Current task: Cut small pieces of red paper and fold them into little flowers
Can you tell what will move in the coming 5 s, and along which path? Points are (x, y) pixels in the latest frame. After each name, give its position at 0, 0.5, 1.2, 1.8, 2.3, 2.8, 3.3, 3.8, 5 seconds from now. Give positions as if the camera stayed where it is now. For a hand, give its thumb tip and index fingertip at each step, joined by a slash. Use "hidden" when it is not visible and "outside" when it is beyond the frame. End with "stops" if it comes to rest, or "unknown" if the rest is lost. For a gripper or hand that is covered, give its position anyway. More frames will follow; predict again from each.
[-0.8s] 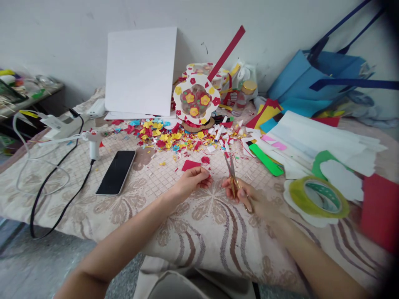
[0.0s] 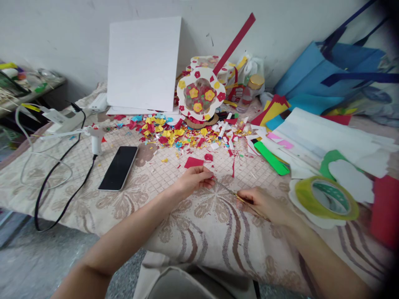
tiny red paper flower: (213, 178) (214, 179) (213, 179) (210, 170) (213, 170) stops
right hand: (233, 206)/(251, 209) (231, 204)/(250, 208) (230, 202)/(246, 208) (233, 203)/(244, 208) (235, 198)/(240, 207) (236, 197)/(240, 207) (235, 198)/(243, 206) (232, 201)/(247, 211) (232, 198)/(246, 208)

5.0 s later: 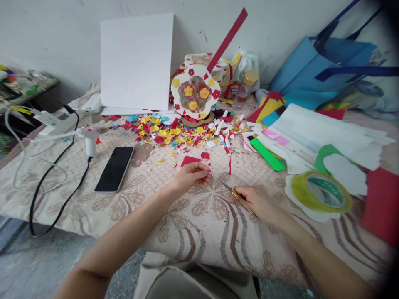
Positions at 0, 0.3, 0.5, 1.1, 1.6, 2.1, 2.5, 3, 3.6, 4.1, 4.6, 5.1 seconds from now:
gold-handled scissors: (235, 194) (236, 192) (235, 194) (235, 193) (236, 194) (240, 180) (245, 169) stops
right hand: (228, 195)/(243, 205) (231, 201)/(243, 206) (230, 202)/(245, 207) (230, 201)/(245, 208) (229, 198)/(244, 207) (237, 186)/(247, 191) (251, 169)/(246, 167) (213, 173)/(217, 177) (216, 176)/(218, 176) (215, 175)/(216, 178) stops

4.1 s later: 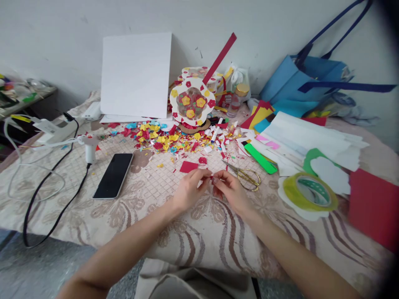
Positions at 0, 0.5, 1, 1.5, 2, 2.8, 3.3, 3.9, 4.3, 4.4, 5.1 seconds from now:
tiny red paper flower: (211, 176) (212, 176) (212, 177) (213, 180) (214, 181) (213, 181) (213, 181) (212, 181) (201, 167) (188, 156) (215, 180)
left hand: (207, 179)/(211, 176) (210, 179)/(208, 172) (211, 179)/(208, 171) (214, 182)/(212, 173) (215, 183)/(213, 173) (214, 184)/(212, 175) (214, 184)/(211, 175) (212, 184)/(211, 176) (199, 170)/(200, 167) (185, 158)/(187, 156) (213, 183)/(215, 182)

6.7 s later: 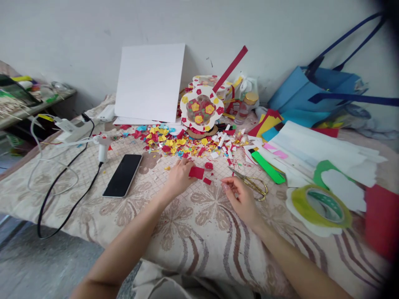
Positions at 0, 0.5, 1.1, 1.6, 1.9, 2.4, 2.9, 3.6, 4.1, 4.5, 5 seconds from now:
red paper square: (196, 172) (199, 172) (220, 182) (216, 174) (218, 175) (216, 177) (219, 176) (221, 180) (222, 180) (223, 183) (224, 185)
left hand: (195, 178)/(197, 170) (190, 174)/(194, 174) (219, 191)/(213, 177) (214, 187)/(218, 183) (218, 182)/(214, 182) (221, 186)/(212, 175) (219, 185)/(213, 185) (223, 189)/(217, 183) (221, 187)/(215, 182) (220, 186)/(214, 186) (220, 187)/(214, 187)

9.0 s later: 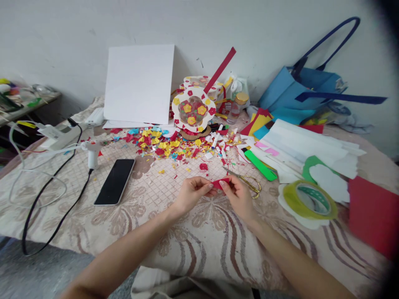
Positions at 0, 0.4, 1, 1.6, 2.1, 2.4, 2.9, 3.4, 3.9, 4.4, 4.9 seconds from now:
gold-handled scissors: (243, 179) (243, 179) (243, 179) (243, 179) (243, 179) (243, 179) (241, 178) (242, 173) (231, 180) (231, 182) (226, 184)
red paper square: (218, 184) (217, 184) (216, 183) (213, 181) (214, 181) (213, 183) (212, 181) (212, 181) (216, 184) (216, 184) (209, 173)
left hand: (215, 185)/(213, 188) (216, 187)/(213, 188) (212, 184)/(208, 188) (215, 187)/(210, 187) (207, 174)/(212, 191) (211, 180)/(206, 185) (209, 178)/(204, 184) (209, 178)/(204, 184) (217, 190)/(211, 189) (215, 187)/(212, 189) (204, 174)/(201, 178)
right hand: (222, 183)/(222, 186) (222, 183)/(221, 186) (214, 189)/(214, 194) (217, 185)/(220, 194) (217, 185)/(222, 195) (222, 183)/(223, 192) (242, 183)/(247, 182) (242, 178)/(242, 177) (220, 189)/(220, 190) (220, 189)/(220, 190) (223, 190)/(217, 192)

